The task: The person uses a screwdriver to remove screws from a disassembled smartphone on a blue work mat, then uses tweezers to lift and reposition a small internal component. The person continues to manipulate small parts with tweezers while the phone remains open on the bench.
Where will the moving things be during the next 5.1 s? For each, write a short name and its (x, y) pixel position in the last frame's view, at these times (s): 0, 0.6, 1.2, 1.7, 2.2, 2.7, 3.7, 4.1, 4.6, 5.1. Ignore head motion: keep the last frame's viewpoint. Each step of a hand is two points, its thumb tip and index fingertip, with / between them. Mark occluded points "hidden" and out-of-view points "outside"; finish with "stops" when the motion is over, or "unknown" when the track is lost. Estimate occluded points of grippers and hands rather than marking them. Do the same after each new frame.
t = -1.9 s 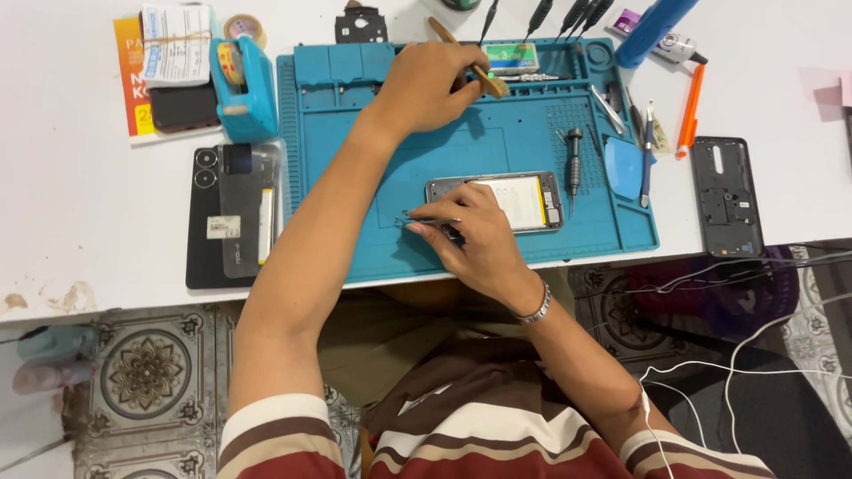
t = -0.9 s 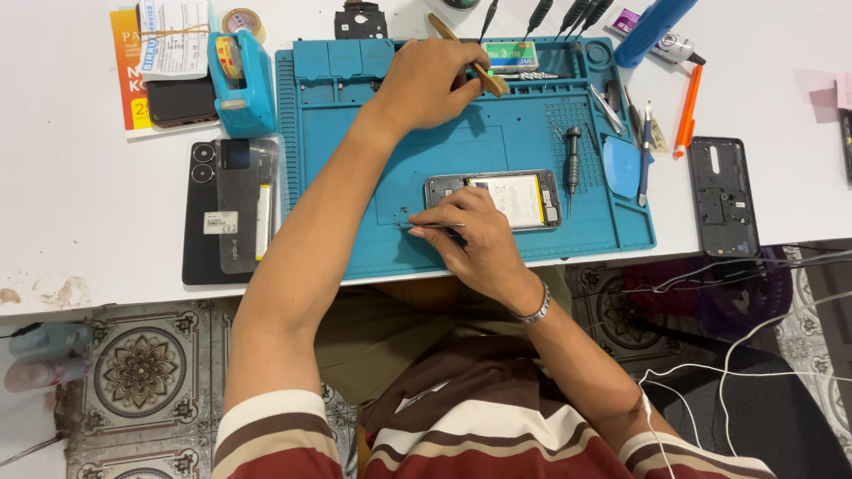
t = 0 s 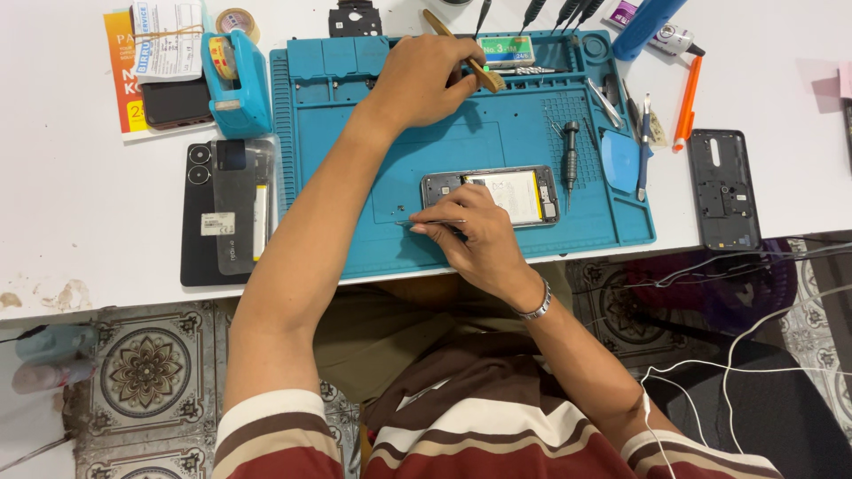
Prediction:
metal tweezers: (437, 222) (435, 220) (437, 227) (435, 227) (604, 175) (604, 172) (599, 185) (594, 191) (598, 169) (584, 159)
tiny phone component: (397, 222) (397, 222) (397, 222) (397, 222) (547, 183) (552, 189) (547, 208) (546, 207) (552, 191) (534, 179)
right hand: (419, 231)/(417, 217) (417, 230)/(416, 213) (419, 235)/(415, 219) (419, 234)/(413, 220) (583, 170)/(581, 169) (585, 167)/(603, 149) (580, 185)/(604, 161) (575, 195)/(585, 190) (579, 173)/(586, 169) (570, 154)/(583, 143)

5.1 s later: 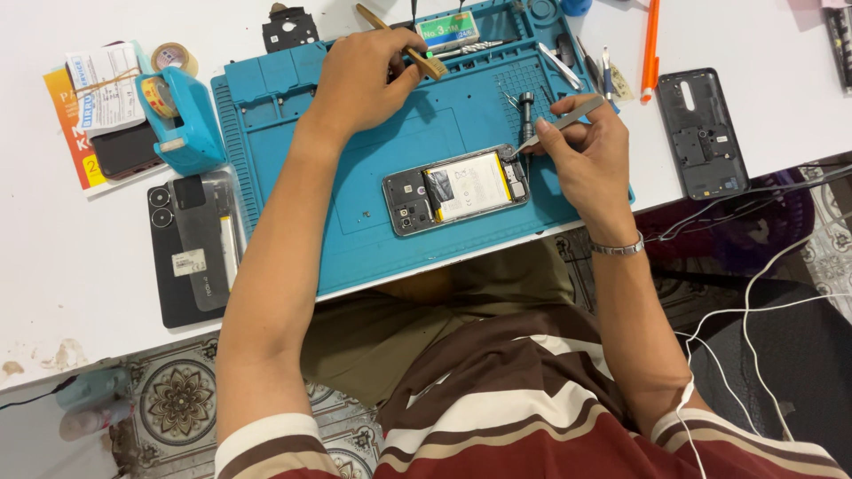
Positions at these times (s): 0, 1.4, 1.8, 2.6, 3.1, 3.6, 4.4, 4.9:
metal tweezers: (558, 125) (560, 126) (565, 127) (561, 130) (567, 129) (562, 128) (562, 130) (535, 123)
right hand: (543, 122)/(554, 109) (542, 126)/(557, 112) (542, 128)/(560, 114) (540, 129)/(557, 116) (545, 127)/(561, 114) (541, 128)/(555, 114) (540, 130)/(554, 117) (517, 132)/(520, 112)

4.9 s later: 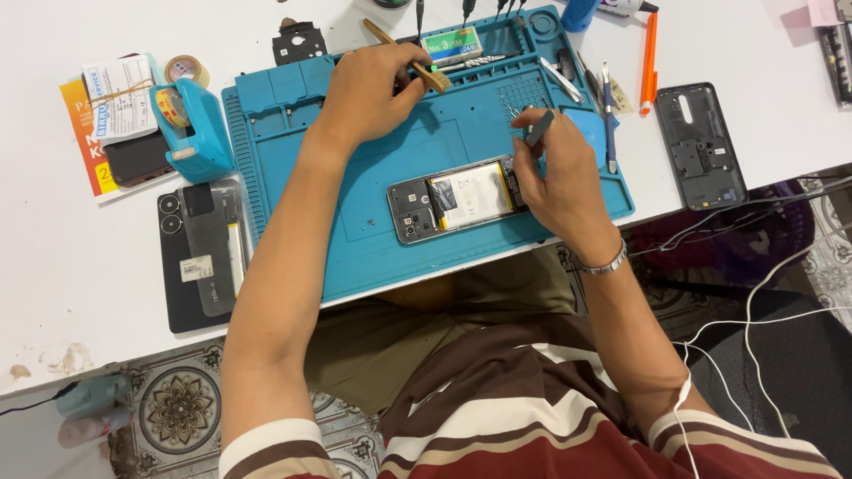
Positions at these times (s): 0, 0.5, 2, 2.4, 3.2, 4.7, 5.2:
metal tweezers: (537, 134) (571, 129) (410, 224) (413, 220) (410, 218) (426, 232) (414, 220)
right hand: (519, 143)/(522, 123) (553, 122)/(566, 105) (394, 238)/(386, 220) (396, 234)/(393, 219) (395, 229)/(393, 219) (411, 243)/(405, 224) (401, 233)/(396, 220)

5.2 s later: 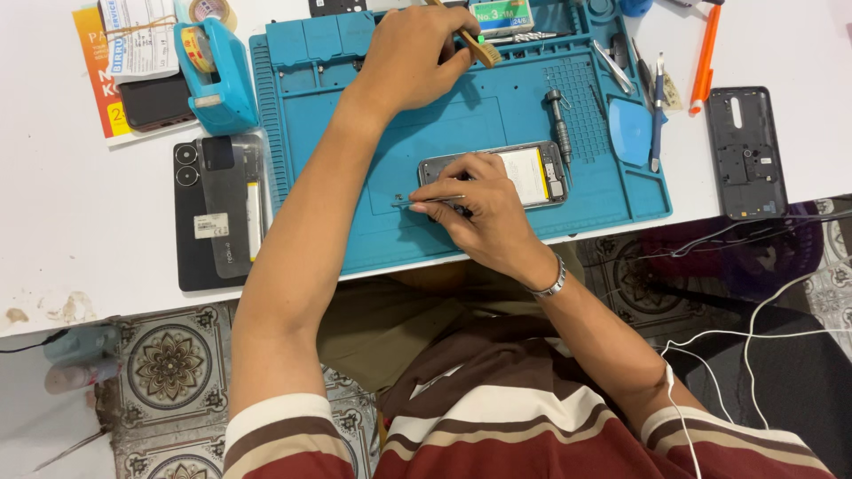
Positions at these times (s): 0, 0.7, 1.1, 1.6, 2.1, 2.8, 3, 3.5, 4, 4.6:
metal tweezers: (435, 200) (435, 199) (431, 196) (433, 196) (606, 199) (583, 201) (581, 198) (580, 199) (582, 198) (468, 221)
left hand: (467, 54)/(473, 33) (463, 55)/(468, 38) (463, 55)/(470, 35) (463, 54)/(468, 38) (460, 55)/(466, 35) (447, 58)/(458, 34) (446, 56)/(458, 34) (447, 59)/(458, 35) (449, 57)/(458, 34) (462, 57)/(466, 37)
right hand: (420, 211)/(416, 197) (419, 210)/(417, 195) (417, 207)/(416, 196) (418, 207)/(415, 195) (569, 185)/(572, 172) (559, 189)/(571, 175) (558, 189)/(570, 174) (558, 192)/(568, 178) (559, 190)/(571, 175) (447, 222)/(449, 203)

